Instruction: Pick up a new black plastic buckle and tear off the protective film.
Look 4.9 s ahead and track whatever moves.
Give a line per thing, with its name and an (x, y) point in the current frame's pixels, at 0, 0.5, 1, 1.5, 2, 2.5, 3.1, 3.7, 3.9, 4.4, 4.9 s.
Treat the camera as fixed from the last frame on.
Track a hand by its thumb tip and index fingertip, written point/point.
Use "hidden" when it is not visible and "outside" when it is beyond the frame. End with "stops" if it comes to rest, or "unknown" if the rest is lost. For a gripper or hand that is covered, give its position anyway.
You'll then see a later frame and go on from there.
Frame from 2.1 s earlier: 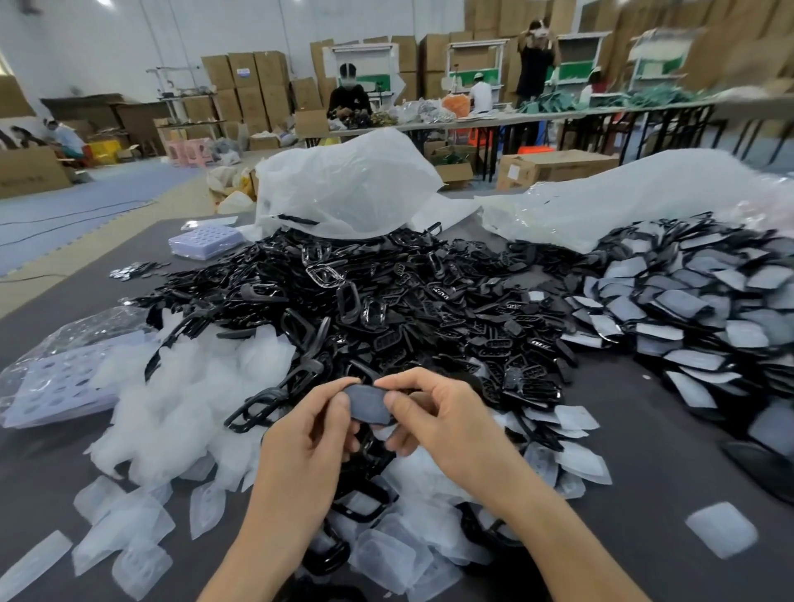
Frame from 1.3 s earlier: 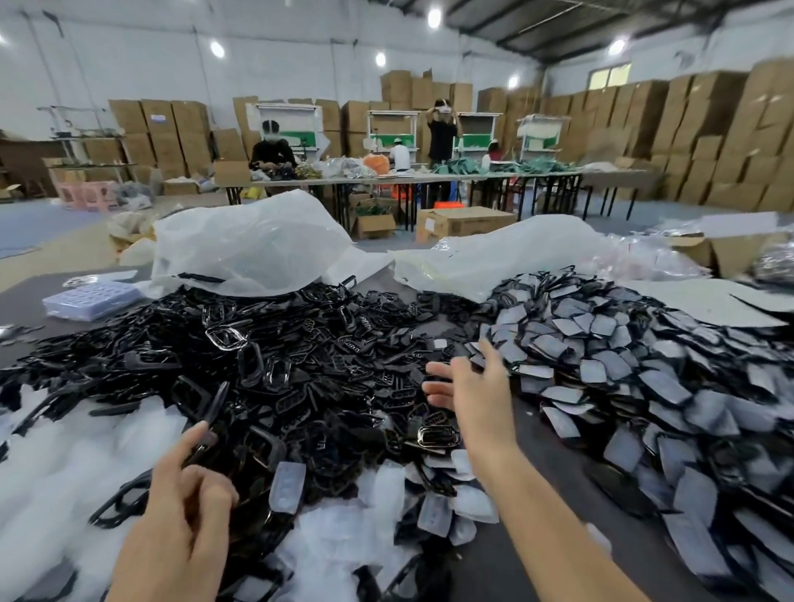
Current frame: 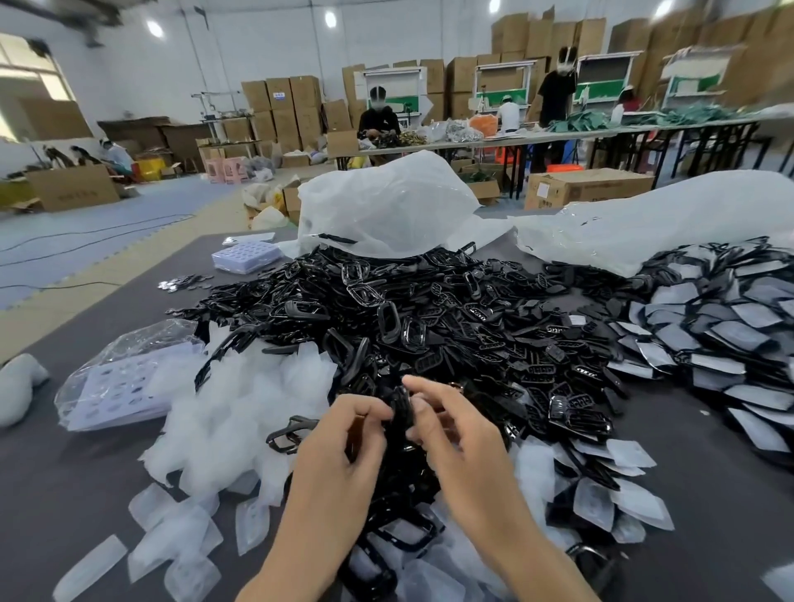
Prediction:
black plastic buckle frame: (401, 407) (426, 397) (438, 392) (464, 378) (496, 367) (494, 374) (433, 386) (419, 394) (402, 398) (389, 404) (385, 413)
small black plastic insert: hidden hidden hidden hidden hidden hidden (412, 403) (383, 413) (405, 419) (386, 399) (381, 408)
left hand: (377, 423)/(392, 418) (339, 380)/(346, 367) (298, 393)/(303, 370) (425, 459)/(423, 408) (364, 405)/(373, 383) (426, 380)/(419, 382) (410, 421)/(428, 448) (394, 415)/(406, 426) (421, 425)/(434, 450) (401, 407)/(401, 426) (405, 409)/(420, 419)
right hand: (418, 404)/(398, 375) (453, 387)/(438, 375) (464, 386)/(449, 371) (490, 374)/(475, 359) (526, 368)/(513, 352) (524, 369)/(509, 355) (456, 385)/(443, 371) (440, 398)/(430, 383) (428, 402)/(419, 388) (415, 408)/(398, 399) (415, 407)/(396, 393)

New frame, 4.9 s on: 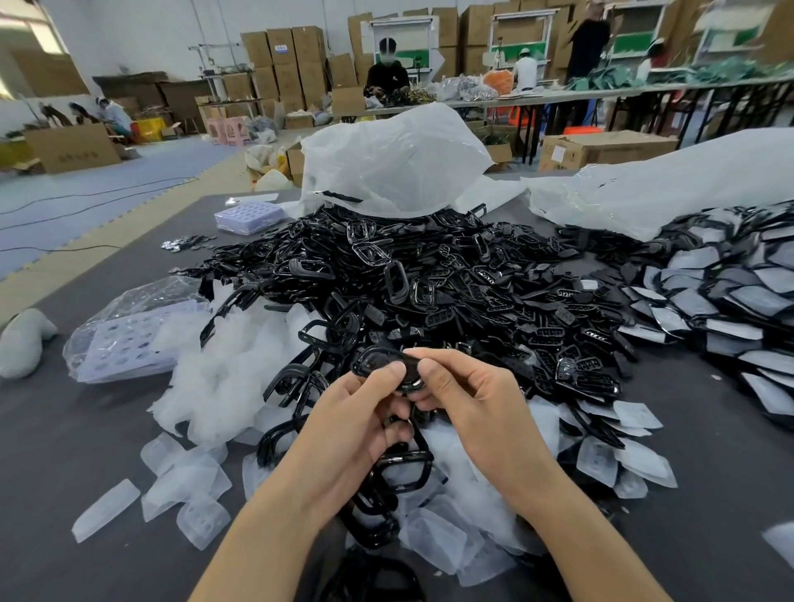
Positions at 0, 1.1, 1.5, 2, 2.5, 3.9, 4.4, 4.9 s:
black plastic buckle frame: (390, 367) (442, 360) (449, 353) (455, 351) (419, 364) (427, 368) (438, 363) (439, 366)
translucent plastic cover: hidden hidden hidden hidden (394, 347) (393, 352) (361, 351) (421, 382)
left hand: (411, 364)/(425, 375) (354, 318)/(361, 320) (313, 307)/(294, 306) (264, 291)/(273, 299) (366, 341)/(376, 352) (376, 355)/(384, 351) (342, 343)/(357, 335) (404, 376)/(408, 374)
right hand: (421, 363)/(401, 347) (434, 359)/(438, 351) (450, 351)/(448, 344) (451, 353)/(448, 341) (421, 361)/(412, 349) (428, 365)/(419, 351) (438, 363)/(431, 351) (423, 366)/(425, 356)

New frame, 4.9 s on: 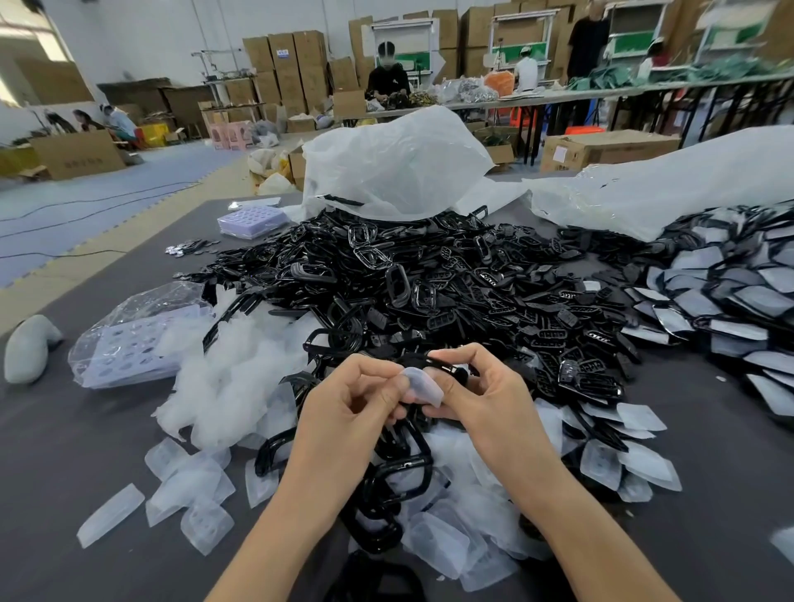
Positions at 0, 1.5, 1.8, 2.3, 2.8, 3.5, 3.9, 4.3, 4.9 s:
black plastic buckle frame: (439, 370) (436, 381) (431, 380) (434, 383) (438, 384) (434, 384) (428, 384) (435, 383) (450, 370)
translucent plastic cover: (422, 386) (430, 381) (426, 380) (430, 383) (432, 383) (430, 383) (423, 381) (431, 382) (447, 367)
left hand: (405, 380)/(409, 378) (390, 383)/(422, 360) (398, 381)/(416, 358) (399, 386)/(419, 360) (395, 384)/(417, 363) (404, 386)/(421, 369) (401, 380)/(427, 365) (401, 376)/(420, 371) (413, 399)/(428, 355)
right hand: (424, 370)/(426, 360) (414, 386)/(420, 364) (414, 384)/(413, 365) (412, 386)/(416, 369) (409, 383)/(420, 366) (419, 378)/(414, 370) (415, 383)/(407, 368) (415, 382)/(414, 367) (431, 363)/(429, 342)

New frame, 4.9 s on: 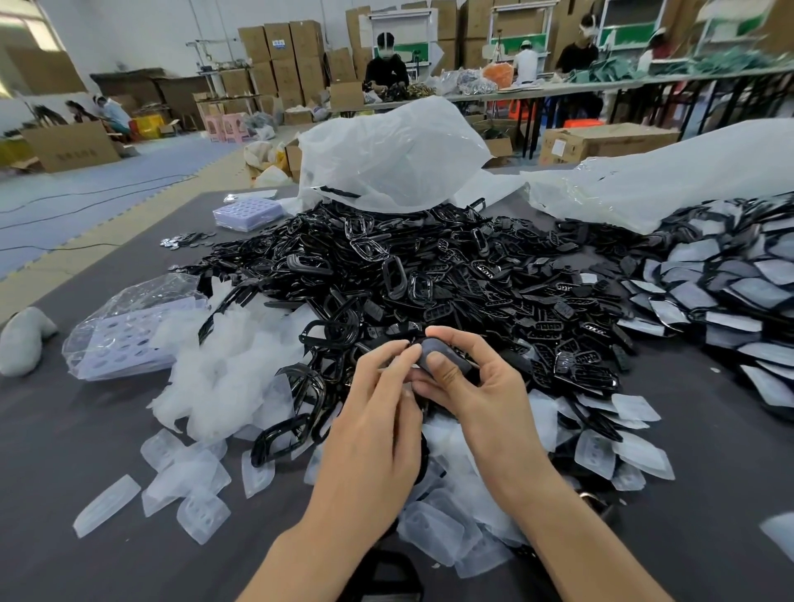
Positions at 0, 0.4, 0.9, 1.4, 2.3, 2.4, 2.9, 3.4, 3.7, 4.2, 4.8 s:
black plastic buckle frame: (447, 360) (445, 361) (432, 369) (430, 376) (426, 366) (424, 365) (423, 363) (434, 373) (438, 379) (444, 385) (455, 383)
translucent plastic cover: (444, 357) (442, 360) (431, 367) (428, 374) (421, 366) (419, 365) (419, 363) (425, 373) (431, 380) (444, 386) (457, 391)
left hand: (410, 389)/(424, 345) (390, 393)/(410, 364) (406, 371)/(416, 352) (401, 372)/(418, 365) (397, 369)/(408, 368) (394, 367)/(407, 366) (395, 367)/(405, 366) (406, 373)/(421, 372) (414, 379)/(428, 373) (408, 393)/(438, 349) (417, 397)/(442, 378)
right hand: (428, 353)/(426, 332) (428, 355)/(426, 334) (417, 366)/(406, 350) (413, 373)/(405, 359) (430, 355)/(413, 348) (429, 353)/(411, 346) (436, 349)/(404, 342) (422, 362)/(417, 355) (413, 369)/(416, 365) (415, 383)/(423, 373) (437, 362)/(453, 366)

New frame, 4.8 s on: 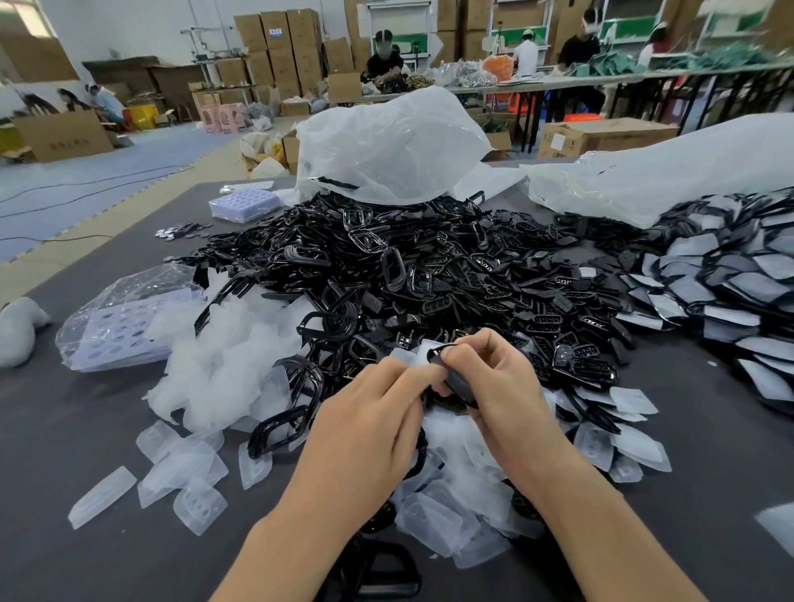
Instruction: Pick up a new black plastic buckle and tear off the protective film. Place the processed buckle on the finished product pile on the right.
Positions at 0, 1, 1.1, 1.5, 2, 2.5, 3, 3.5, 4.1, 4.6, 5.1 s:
black plastic buckle frame: (454, 375) (440, 394) (436, 393) (433, 390) (419, 364) (424, 370) (435, 378) hidden hidden hidden hidden
translucent plastic cover: (457, 382) (438, 401) (435, 400) (430, 395) (414, 364) (419, 370) (428, 378) hidden hidden hidden hidden
translucent plastic cover: (404, 357) (404, 357) (404, 357) (404, 357) (404, 357) (404, 357) (404, 357) (404, 357) (404, 357) (418, 362) (450, 332)
left hand: (417, 388)/(441, 369) (390, 380)/(411, 381) (385, 376)/(409, 372) (382, 375)/(407, 374) (392, 359)/(403, 349) (397, 369)/(429, 351) (404, 386)/(421, 378) (392, 374)/(407, 370) (384, 370)/(382, 353) (361, 384)/(361, 344) (367, 369)/(365, 359)
right hand: (437, 353)/(452, 358) (421, 376)/(439, 376) (420, 375)/(440, 379) (415, 373)/(427, 374) (414, 364)/(410, 346) (420, 363)/(417, 357) (437, 374)/(426, 371) outside (417, 372)/(423, 327) (418, 372)/(419, 342) (453, 349)/(453, 318)

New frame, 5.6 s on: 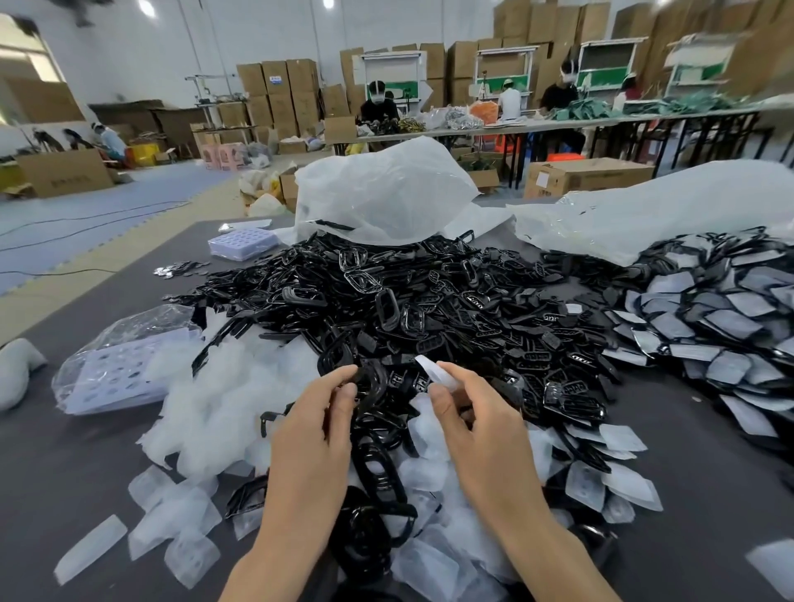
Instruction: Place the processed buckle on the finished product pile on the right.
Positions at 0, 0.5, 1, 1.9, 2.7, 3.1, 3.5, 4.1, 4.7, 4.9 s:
black plastic buckle frame: hidden (415, 402) (485, 364) (441, 386) (423, 392) (401, 401) (395, 402) (403, 404) (415, 394) (414, 395)
small black plastic insert: hidden hidden hidden (374, 388) (368, 385) (396, 389) (390, 390) hidden hidden hidden
left hand: (348, 388)/(359, 371) (396, 398)/(400, 400) (408, 362)/(391, 358) (375, 403)/(384, 378) (369, 395)/(361, 367) (386, 402)/(401, 395) (386, 399)/(381, 378) (388, 402)/(399, 391) (367, 391)/(395, 374) (369, 390)/(396, 375)
right hand: (438, 387)/(437, 360) (422, 384)/(409, 378) (507, 363)/(499, 358) (459, 377)/(454, 383) (443, 383)/(437, 387) (418, 393)/(410, 387) (422, 391)/(405, 383) (401, 407)/(406, 393) (422, 401)/(415, 395) (418, 400)/(413, 396)

